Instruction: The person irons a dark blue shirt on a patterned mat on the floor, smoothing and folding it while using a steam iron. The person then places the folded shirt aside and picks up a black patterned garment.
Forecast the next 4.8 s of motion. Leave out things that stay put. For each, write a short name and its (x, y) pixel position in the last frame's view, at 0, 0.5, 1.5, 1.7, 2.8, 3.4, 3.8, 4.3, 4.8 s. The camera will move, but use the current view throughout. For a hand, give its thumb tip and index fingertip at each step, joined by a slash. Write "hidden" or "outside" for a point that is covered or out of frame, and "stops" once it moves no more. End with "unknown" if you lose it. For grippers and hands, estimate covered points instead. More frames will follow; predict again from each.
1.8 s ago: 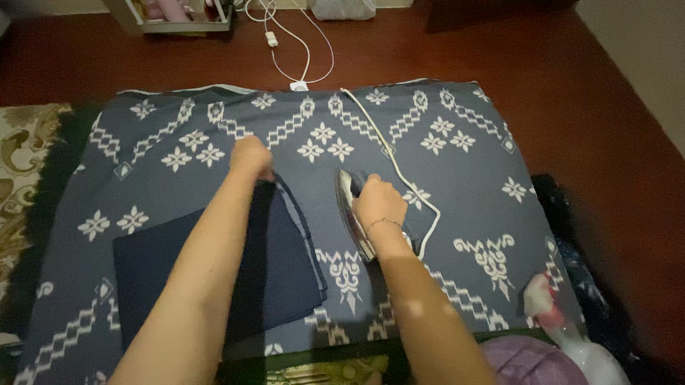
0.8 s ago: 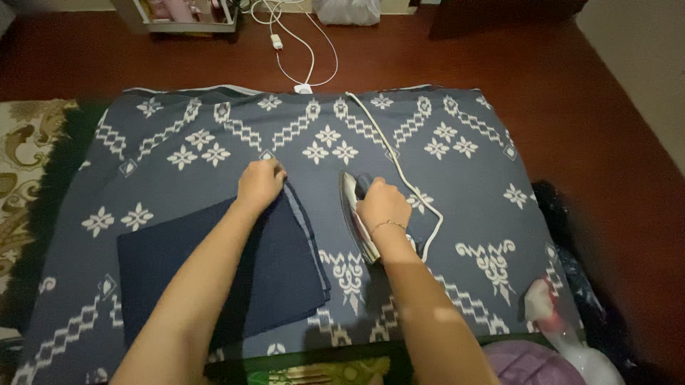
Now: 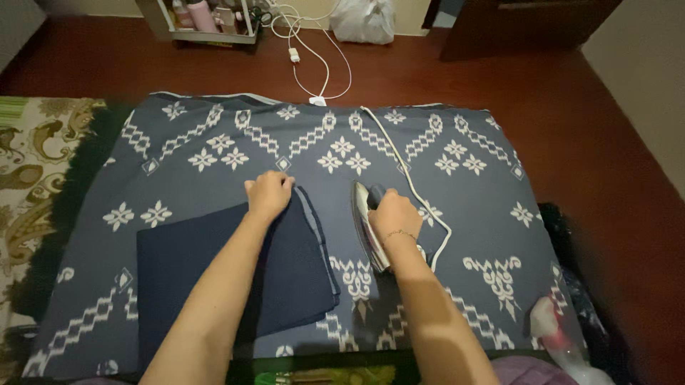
dark blue shirt: (241, 273) (234, 272) (222, 277) (221, 275) (222, 271) (228, 262) (252, 271) (284, 262) (222, 286)
steam iron: (380, 227) (377, 228) (312, 239) (307, 231) (406, 242) (432, 247) stops
left hand: (292, 180)/(287, 181) (322, 243)/(303, 210) (260, 280)/(241, 245) (270, 281)/(252, 245) (148, 289)/(154, 284) (153, 251)/(201, 249) (206, 264)/(232, 240) (309, 283)/(276, 224) (34, 308)/(122, 283)
right hand: (374, 213)/(389, 203) (372, 212)/(386, 202) (302, 226)/(321, 209) (299, 214)/(317, 198) (385, 238)/(406, 215) (245, 236)/(256, 214) (247, 255)/(253, 228) (325, 251)/(317, 235) (262, 245)/(249, 229)

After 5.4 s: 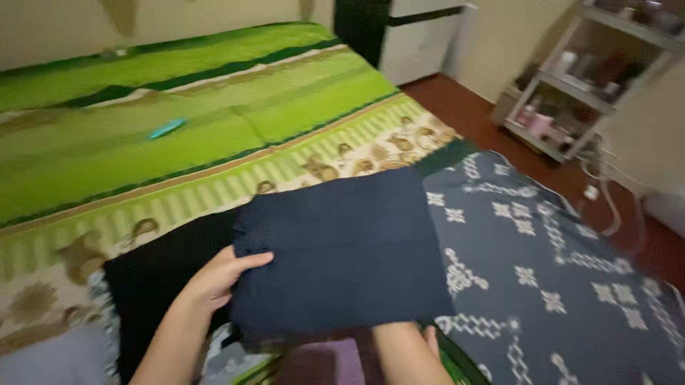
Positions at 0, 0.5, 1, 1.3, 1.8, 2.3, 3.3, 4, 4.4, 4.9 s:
dark blue shirt: (337, 257) (136, 294) (156, 296) (306, 263) stops
left hand: (266, 256)/(274, 248) (84, 310)/(83, 299) (119, 316)/(89, 308) (156, 294)/(113, 266) (223, 266)/(194, 241) (469, 274)/(463, 245) outside outside outside outside
right hand: (363, 225)/(347, 213) (246, 239)/(247, 217) (266, 259)/(271, 234) (226, 293)/(234, 254) (289, 266)/(302, 235) (511, 378)/(532, 354) outside outside outside outside

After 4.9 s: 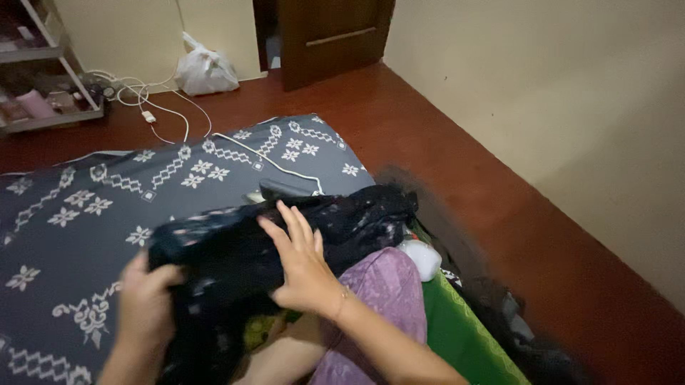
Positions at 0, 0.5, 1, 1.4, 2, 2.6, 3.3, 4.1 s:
black patterned garment: (257, 246) (42, 306) (35, 297) (120, 292) (119, 309) (127, 256) (116, 245) (125, 230)
left hand: (176, 274)/(179, 254) outside outside outside/(44, 244) (99, 263)/(79, 225) outside (60, 135)/(38, 114) outside
right hand: (275, 285)/(265, 225) (259, 268)/(258, 247) (160, 208)/(169, 202) (110, 331)/(85, 270) (92, 236)/(88, 219) (237, 151)/(222, 135) (63, 27)/(32, 4) (188, 86)/(174, 87)

